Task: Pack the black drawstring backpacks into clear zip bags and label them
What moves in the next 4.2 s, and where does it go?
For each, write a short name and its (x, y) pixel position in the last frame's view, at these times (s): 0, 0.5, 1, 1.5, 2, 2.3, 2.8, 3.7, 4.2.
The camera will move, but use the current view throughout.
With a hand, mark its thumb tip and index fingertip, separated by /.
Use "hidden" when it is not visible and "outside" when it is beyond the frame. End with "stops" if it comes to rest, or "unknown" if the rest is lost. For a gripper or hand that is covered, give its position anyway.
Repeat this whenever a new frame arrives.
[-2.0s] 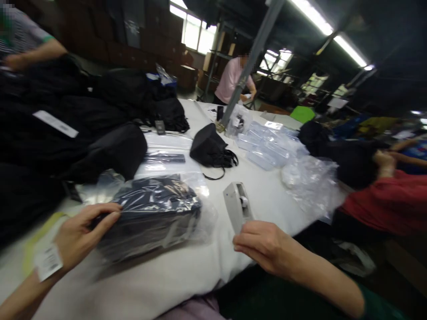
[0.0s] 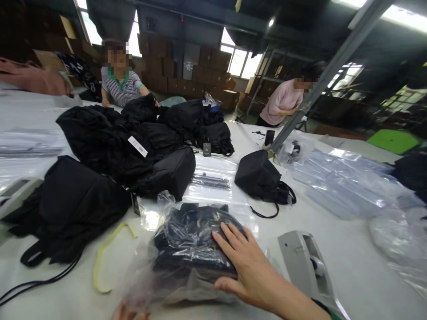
black backpack in clear bag: (197, 244) (221, 243) (200, 273) (206, 280) (202, 264) (194, 262) (198, 282) stops
white barcode label: outside outside outside outside (88, 251) (92, 262) (121, 233) (201, 308) (225, 242)
right hand: (216, 286)/(214, 232) (261, 274)/(252, 251) outside (258, 317)/(243, 268) (214, 234)/(208, 229) (183, 235)/(179, 232) (136, 238)/(137, 244) (215, 316)/outside (243, 255)/(235, 265)

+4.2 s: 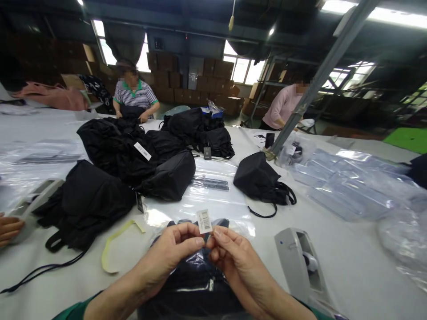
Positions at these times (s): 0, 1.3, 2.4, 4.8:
black backpack in clear bag: (193, 280) (204, 280) (203, 295) hidden
white barcode label: (204, 220) (217, 211) (205, 235) hidden
left hand: (205, 238)/(205, 239) (192, 255)/(206, 234) (185, 272)/(204, 248) outside
right hand: (215, 227)/(211, 238) (220, 208)/(221, 215) (207, 230)/(214, 239) unknown

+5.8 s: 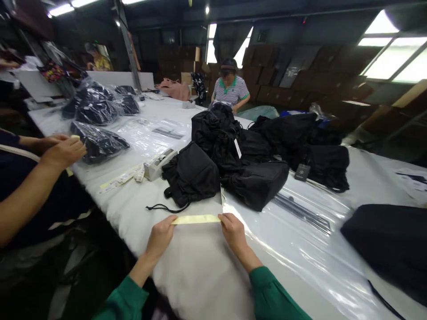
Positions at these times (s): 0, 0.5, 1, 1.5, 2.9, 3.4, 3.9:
yellow label backing strip: (196, 219) (168, 224) (60, 286) hidden hidden hidden hidden
black drawstring backpack: (257, 182) (257, 182) (257, 182) (257, 182) outside outside outside
left hand: (177, 221)/(181, 218) (132, 234)/(136, 235) unknown
right hand: (220, 214)/(215, 216) (200, 220)/(198, 216) (230, 247)/(230, 243) (324, 302)/(315, 295) outside outside/(384, 309) (359, 236)/(342, 222)

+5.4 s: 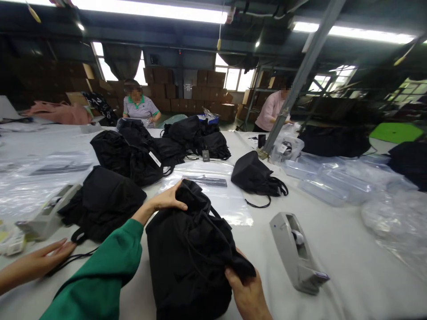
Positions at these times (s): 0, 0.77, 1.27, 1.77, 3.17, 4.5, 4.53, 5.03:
black drawstring backpack: (192, 253) outside (208, 302) (200, 254) (188, 236) (200, 201) stops
left hand: (186, 208)/(189, 183) (160, 228)/(159, 221) (183, 227)/(179, 230) (181, 217)/(174, 218) (183, 234)/(183, 222) (189, 184)/(188, 189) (190, 184)/(188, 188) (170, 186)/(168, 187)

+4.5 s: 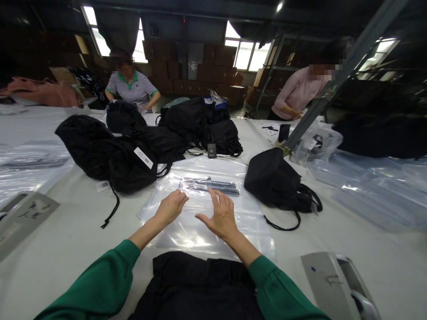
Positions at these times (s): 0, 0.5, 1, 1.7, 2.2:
black drawstring backpack: (197, 290) (197, 290) (197, 290) (197, 290) outside
clear zip bag: (204, 213) (205, 213) (204, 209) (204, 220) (204, 232)
left hand: (187, 197)/(185, 203) (160, 199)/(157, 201) unknown
right hand: (203, 208)/(211, 189) (262, 218)/(261, 222) (261, 229)/(267, 238) (254, 281)/(256, 291) (273, 299)/(266, 304)

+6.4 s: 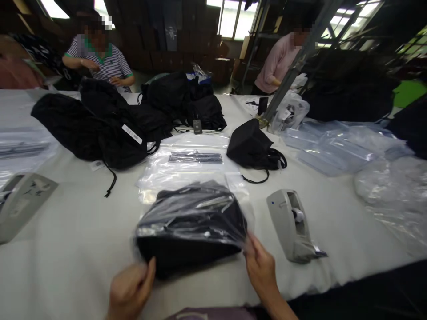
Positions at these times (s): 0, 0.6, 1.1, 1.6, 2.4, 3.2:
black drawstring backpack: (191, 227) (189, 228) (190, 229) (184, 204) (180, 199) (186, 194)
clear zip bag: (193, 218) (193, 233) (189, 229) (188, 199) (178, 201) (186, 196)
left hand: (147, 270)/(146, 280) (138, 276)/(132, 270) (147, 274)/(160, 260) (161, 260)/(153, 255) (179, 263)/(185, 264) (183, 233)/(188, 232)
right hand: (245, 248)/(240, 237) (240, 289)/(242, 309) (188, 263)/(177, 257) (180, 227)/(174, 206) (175, 227)/(176, 202) (180, 225)/(182, 198)

